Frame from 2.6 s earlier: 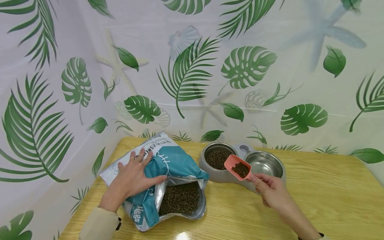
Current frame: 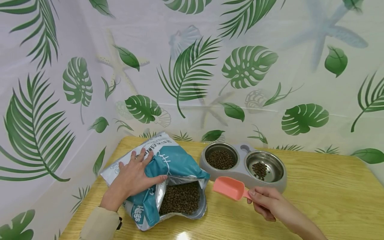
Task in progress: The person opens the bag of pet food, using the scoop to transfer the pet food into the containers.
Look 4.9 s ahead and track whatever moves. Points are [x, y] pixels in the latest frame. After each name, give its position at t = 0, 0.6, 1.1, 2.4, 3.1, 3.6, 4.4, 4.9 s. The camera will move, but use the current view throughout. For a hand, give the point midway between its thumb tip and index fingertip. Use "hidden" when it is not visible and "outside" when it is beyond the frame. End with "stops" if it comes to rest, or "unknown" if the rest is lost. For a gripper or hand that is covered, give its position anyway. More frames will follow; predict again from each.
pink plastic scoop: [232, 189] [206, 209] [198, 212] [197, 207] [195, 201] [206, 187] [272, 167] [277, 166]
right hand: [251, 191] [224, 207] [213, 210] [212, 205] [214, 206] [223, 193] [281, 170] [284, 172]

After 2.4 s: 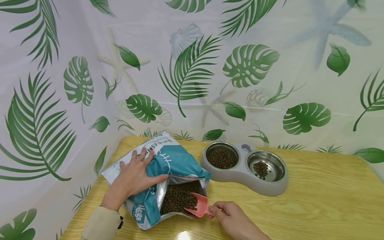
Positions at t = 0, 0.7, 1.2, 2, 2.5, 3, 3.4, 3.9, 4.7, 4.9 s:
pink plastic scoop: [198, 206] [196, 201] [207, 186] [274, 166] [279, 166] [272, 168] [279, 165] [240, 180] [199, 215] [190, 215]
right hand: [213, 204] [215, 206] [224, 192] [282, 169] [285, 171] [278, 174] [283, 172] [255, 187] [218, 211] [211, 209]

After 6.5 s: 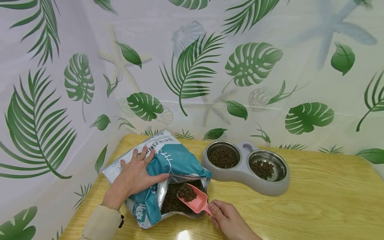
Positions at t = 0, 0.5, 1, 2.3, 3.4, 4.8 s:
pink plastic scoop: [195, 199] [194, 195] [220, 171] [282, 167] [274, 167] [199, 204]
right hand: [214, 203] [213, 201] [236, 179] [288, 176] [281, 173] [212, 204]

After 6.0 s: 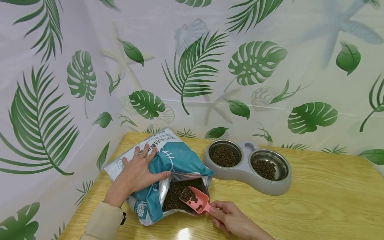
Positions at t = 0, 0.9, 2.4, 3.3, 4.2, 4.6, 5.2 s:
pink plastic scoop: [197, 201] [195, 196] [280, 168] [287, 165] [224, 190] [205, 199] [191, 194]
right hand: [213, 204] [213, 201] [287, 172] [292, 172] [242, 193] [217, 201] [207, 198]

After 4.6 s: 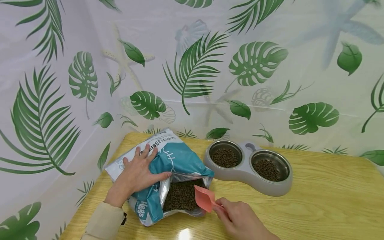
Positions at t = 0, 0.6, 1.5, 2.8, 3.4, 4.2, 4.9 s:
pink plastic scoop: [206, 199] [192, 194] [193, 201] [197, 196] [210, 185] [250, 172] [282, 169]
right hand: [218, 201] [207, 199] [207, 202] [217, 198] [227, 190] [261, 177] [287, 170]

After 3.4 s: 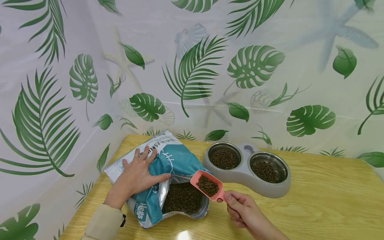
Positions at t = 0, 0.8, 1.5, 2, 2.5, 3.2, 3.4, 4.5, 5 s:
pink plastic scoop: [209, 187] [249, 174] [280, 170] [273, 169] [281, 167] [257, 172] [243, 178] [208, 208] [203, 209]
right hand: [225, 191] [259, 179] [285, 171] [277, 174] [284, 175] [266, 178] [257, 184] [222, 206] [217, 206]

